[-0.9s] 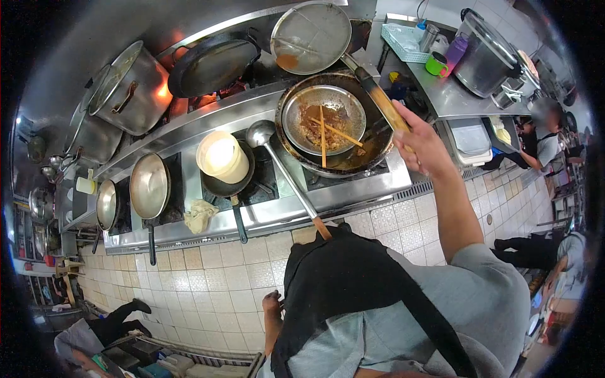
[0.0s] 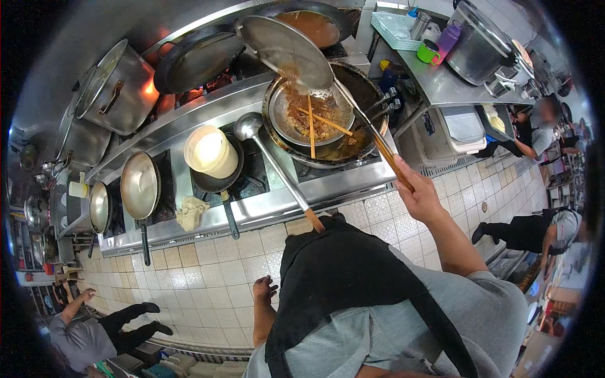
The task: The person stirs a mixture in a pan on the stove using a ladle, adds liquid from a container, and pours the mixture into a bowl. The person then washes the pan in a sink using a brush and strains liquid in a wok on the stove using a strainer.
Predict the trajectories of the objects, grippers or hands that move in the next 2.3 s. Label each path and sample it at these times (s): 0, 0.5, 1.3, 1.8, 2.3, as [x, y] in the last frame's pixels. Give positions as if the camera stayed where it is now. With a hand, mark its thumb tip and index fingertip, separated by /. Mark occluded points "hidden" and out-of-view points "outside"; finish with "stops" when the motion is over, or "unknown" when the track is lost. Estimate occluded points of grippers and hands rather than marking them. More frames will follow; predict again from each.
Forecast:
mesh strainer with wooden handle: [286, 52] [301, 49] [323, 6] [292, 20] [286, 18]
left hand: [269, 275]/[268, 276] [269, 275]/[269, 276] [273, 286]/[273, 287] [275, 289]/[274, 289] [272, 281]/[270, 280]
right hand: [399, 183]/[397, 156] [402, 178]/[403, 149] [350, 72]/[354, 52] [322, 74]/[332, 55] [347, 82]/[347, 64]

